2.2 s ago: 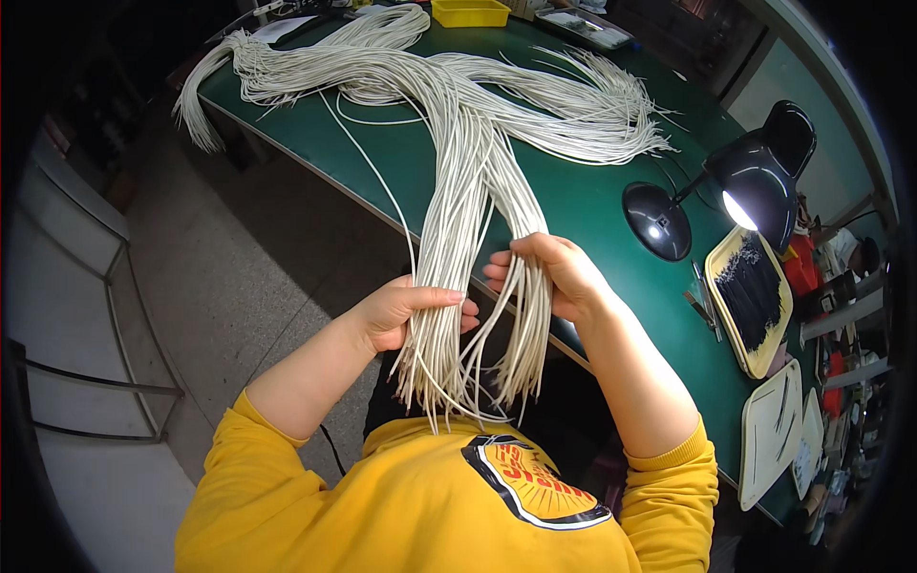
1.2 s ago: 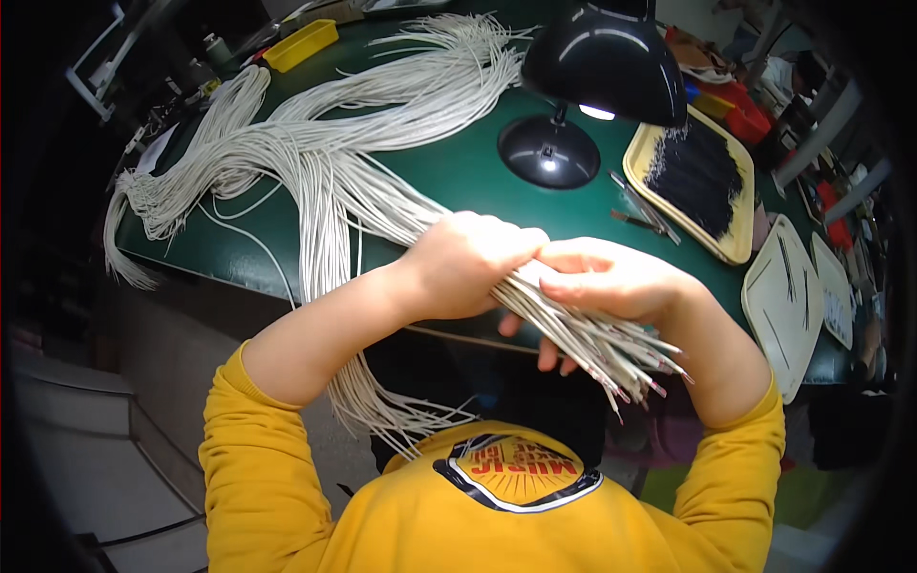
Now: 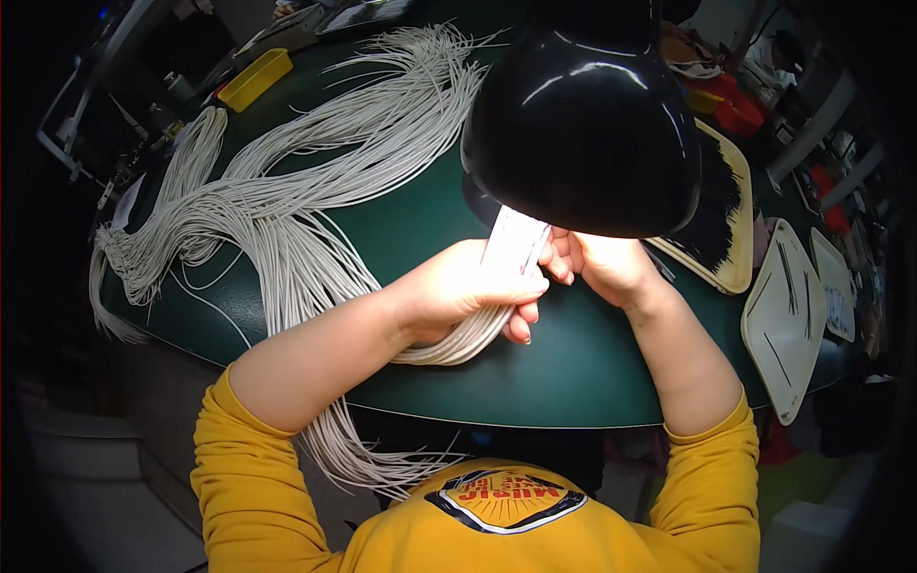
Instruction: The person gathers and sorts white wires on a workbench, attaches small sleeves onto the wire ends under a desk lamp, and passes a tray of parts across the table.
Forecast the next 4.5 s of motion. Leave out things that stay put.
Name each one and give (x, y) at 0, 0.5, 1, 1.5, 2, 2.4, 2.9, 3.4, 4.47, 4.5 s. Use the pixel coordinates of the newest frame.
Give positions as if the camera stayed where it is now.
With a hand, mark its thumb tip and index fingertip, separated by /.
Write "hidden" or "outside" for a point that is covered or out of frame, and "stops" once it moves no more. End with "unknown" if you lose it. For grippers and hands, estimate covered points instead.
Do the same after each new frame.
bunch of white wires: (487, 308) (477, 302) (465, 302) (474, 304) (460, 319) (461, 312) (460, 307) (460, 303) (473, 313) (473, 312)
yellow tray of short black wires: (712, 208) (712, 208) (712, 208) (712, 208) (712, 208) (693, 190) (693, 185) (757, 129) (583, 15) (582, 16)
left hand: (540, 278)/(549, 275) (525, 270)/(533, 271) (524, 268)/(529, 251) (515, 286)/(525, 265) (504, 269)/(502, 257) (498, 270)/(495, 250) (497, 263)/(494, 246) (503, 264)/(500, 251) (514, 273)/(520, 255) (514, 273)/(520, 255)
right hand: (551, 210)/(541, 230) (539, 236)/(536, 244) (556, 245)/(548, 203) (526, 261)/(524, 246) (736, 306)/(730, 324) (740, 277)/(737, 285) (748, 238)/(733, 244) (821, 211)/(806, 204) (655, 34)/(642, 34) (655, 35)/(642, 36)

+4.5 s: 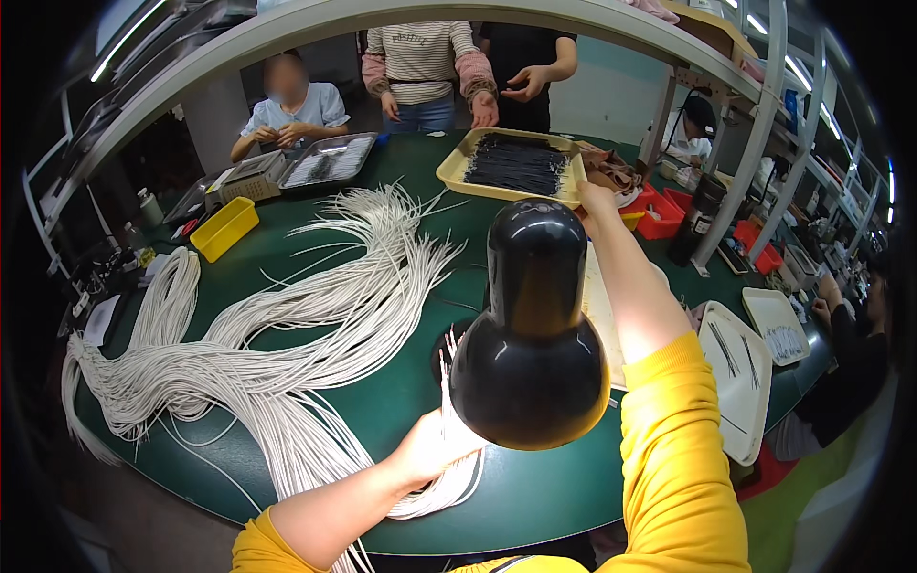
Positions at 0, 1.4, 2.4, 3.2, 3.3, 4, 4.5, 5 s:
yellow tray of short black wires: (514, 166) (499, 171) (468, 147) (468, 147) (468, 147) hidden hidden hidden
left hand: (484, 436)/(486, 419) (483, 438)/(486, 419) (479, 441)/(483, 426) (490, 450)/(489, 428) (489, 448)/(487, 426) (487, 446)/(489, 425) (490, 461)/(492, 434) (486, 460)/(487, 445)
right hand: (579, 181)/(568, 182) (565, 181)/(553, 188) (541, 274)/(535, 272) (468, 419)/(473, 422) (471, 417)/(474, 419) (491, 429)/(486, 424) (499, 443)/(487, 428) unknown

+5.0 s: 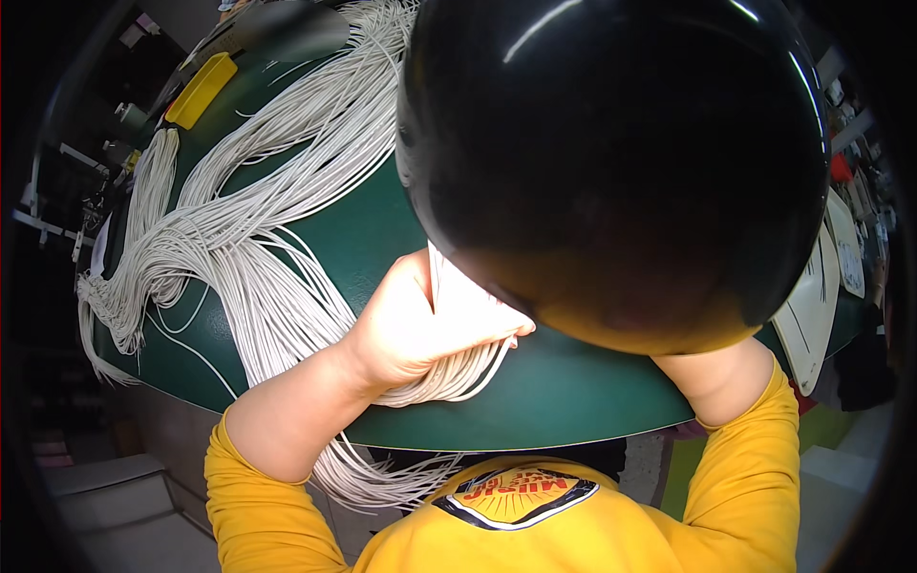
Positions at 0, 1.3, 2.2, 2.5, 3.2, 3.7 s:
bunch of white wires: (470, 351) (462, 339) (463, 337) (463, 342) (456, 356) (431, 372)
left hand: (512, 321)/(516, 293) (510, 301)/(510, 265) (511, 299)/(513, 266) (510, 306)/(514, 271) (501, 326)/(511, 293) (487, 323)/(495, 281)

